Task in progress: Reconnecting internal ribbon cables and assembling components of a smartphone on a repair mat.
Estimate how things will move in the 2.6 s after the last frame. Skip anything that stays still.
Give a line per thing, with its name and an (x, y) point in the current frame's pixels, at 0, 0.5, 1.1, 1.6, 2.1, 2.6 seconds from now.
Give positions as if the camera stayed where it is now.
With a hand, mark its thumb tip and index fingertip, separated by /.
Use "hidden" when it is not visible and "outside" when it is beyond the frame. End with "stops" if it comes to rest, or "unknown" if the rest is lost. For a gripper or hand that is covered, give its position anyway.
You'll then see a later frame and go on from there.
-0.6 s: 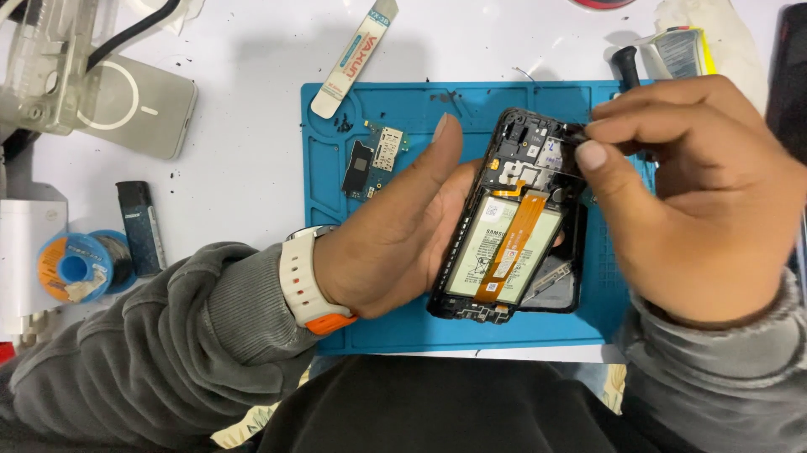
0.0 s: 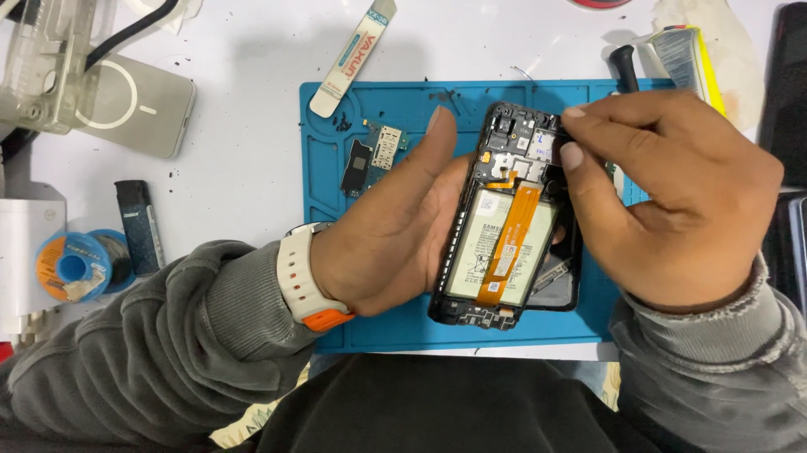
opened smartphone with battery and orange ribbon cable: (501, 216) (495, 202) (454, 126) (453, 121) (454, 126) (452, 128)
left hand: (440, 119)/(566, 157) (426, 105)/(557, 137) (352, 73)/(481, 56) (347, 71)/(473, 51) (351, 68)/(479, 55) (352, 65)/(482, 60)
right hand: (571, 138)/(574, 118) (556, 163)/(551, 90) (597, 136)/(598, 104) (567, 215)/(549, 179) (562, 221)/(563, 207) (560, 205)/(551, 193)

